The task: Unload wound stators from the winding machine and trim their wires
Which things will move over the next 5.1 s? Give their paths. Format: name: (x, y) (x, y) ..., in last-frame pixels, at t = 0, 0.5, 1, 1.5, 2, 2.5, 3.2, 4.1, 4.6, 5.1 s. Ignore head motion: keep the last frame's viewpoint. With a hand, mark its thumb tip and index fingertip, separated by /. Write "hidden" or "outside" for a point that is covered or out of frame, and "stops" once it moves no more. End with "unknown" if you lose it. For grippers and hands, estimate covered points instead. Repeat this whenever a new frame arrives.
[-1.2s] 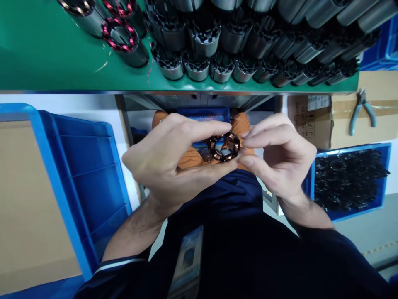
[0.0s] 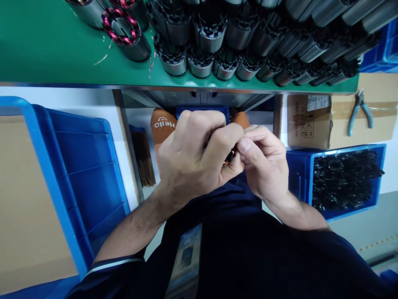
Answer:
copper-wound stator: (229, 153) (230, 144) (233, 161) (237, 158) (242, 157) (237, 160) (240, 162) (238, 164) (57, 49) (84, 29)
left hand: (242, 144)/(236, 135) (227, 147)/(226, 137) (243, 175)/(250, 161) (245, 171)/(251, 161) (240, 164)/(249, 169) (241, 166)/(251, 159) (239, 165)/(250, 163) (242, 169)/(246, 170) (94, 60)/(89, 65) outside
right hand: (239, 143)/(229, 141) (242, 159)/(247, 155) (261, 165)/(257, 159) (245, 179)/(258, 175) (262, 160)/(264, 171) (269, 178)/(290, 169) (303, 168)/(296, 163) (251, 186)/(264, 182) unknown

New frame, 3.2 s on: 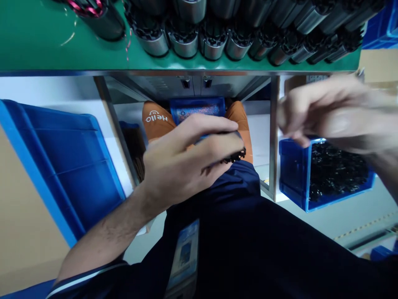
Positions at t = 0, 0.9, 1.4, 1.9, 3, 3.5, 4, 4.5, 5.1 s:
copper-wound stator: (233, 149) (231, 152) (6, 24) (39, 2) stops
red-wound stator: hidden hidden hidden hidden hidden (272, 76) (234, 92) (230, 117) (241, 115)
left hand: (232, 153)/(242, 149) (236, 157)/(239, 157) (49, 35)/(44, 41) outside unknown
right hand: (297, 147)/(291, 146) (244, 173)/(259, 169) unknown

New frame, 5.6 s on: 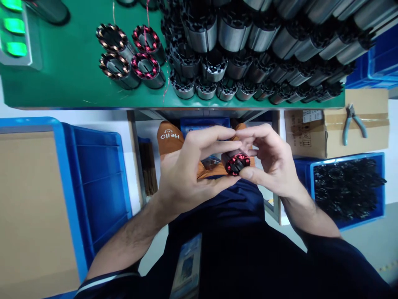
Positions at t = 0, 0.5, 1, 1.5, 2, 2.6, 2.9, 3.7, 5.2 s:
red-wound stator: (236, 162) (224, 157) (222, 151) (221, 149) (215, 157) (220, 168) (234, 163) (243, 177) (247, 179)
left hand: (250, 177)/(243, 138) (242, 162)/(233, 144) (242, 155)/(226, 139) (240, 150)/(228, 138) (235, 153)/(224, 141) (234, 163)/(233, 156) (227, 163)/(229, 161) (235, 188)/(254, 188) (245, 181)/(253, 174)
right hand: (235, 178)/(235, 137) (265, 151)/(264, 150) (244, 161)/(247, 157) (239, 157)/(241, 157) (224, 154)/(225, 148) (229, 166)/(232, 162) (242, 179)/(250, 172) (247, 201)/(252, 201) (250, 188)/(271, 188)

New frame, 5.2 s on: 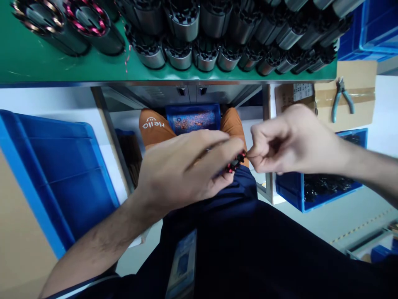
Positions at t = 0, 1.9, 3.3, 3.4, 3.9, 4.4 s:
red-wound stator: (234, 159) outside hidden hidden hidden hidden
red-wound stator: hidden hidden (239, 120) (252, 119) (251, 132) (244, 139)
left hand: (231, 161)/(239, 152) outside unknown
right hand: (237, 167)/(260, 166) (244, 167)/(243, 169) (244, 113)/(222, 93) (265, 112)/(241, 87) (250, 131)/(241, 99) (247, 146)/(238, 110)

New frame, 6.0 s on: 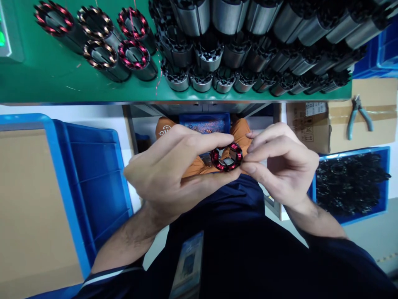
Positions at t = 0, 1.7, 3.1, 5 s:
red-wound stator: (226, 156) (236, 175) (244, 172) (46, 51)
left hand: (243, 175)/(231, 140) (249, 185)/(253, 169) (241, 177)/(250, 171) (80, 70)/(71, 69)
right hand: (236, 176)/(246, 160) (257, 177)/(251, 178) (248, 193)/(263, 187) (245, 185)/(244, 187)

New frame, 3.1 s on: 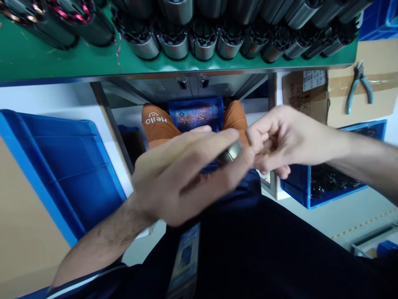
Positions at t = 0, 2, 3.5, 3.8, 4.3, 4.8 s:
red-wound stator: (231, 152) outside outside stops
copper-wound stator: hidden hidden (219, 103) (255, 74) (232, 92) (223, 122)
left hand: (229, 159)/(239, 151) outside (205, 148)/(195, 132) (191, 130)/(200, 139) (203, 85)/(202, 97) (218, 118)/(215, 112)
right hand: (236, 175)/(254, 168) (238, 169)/(237, 171) unknown

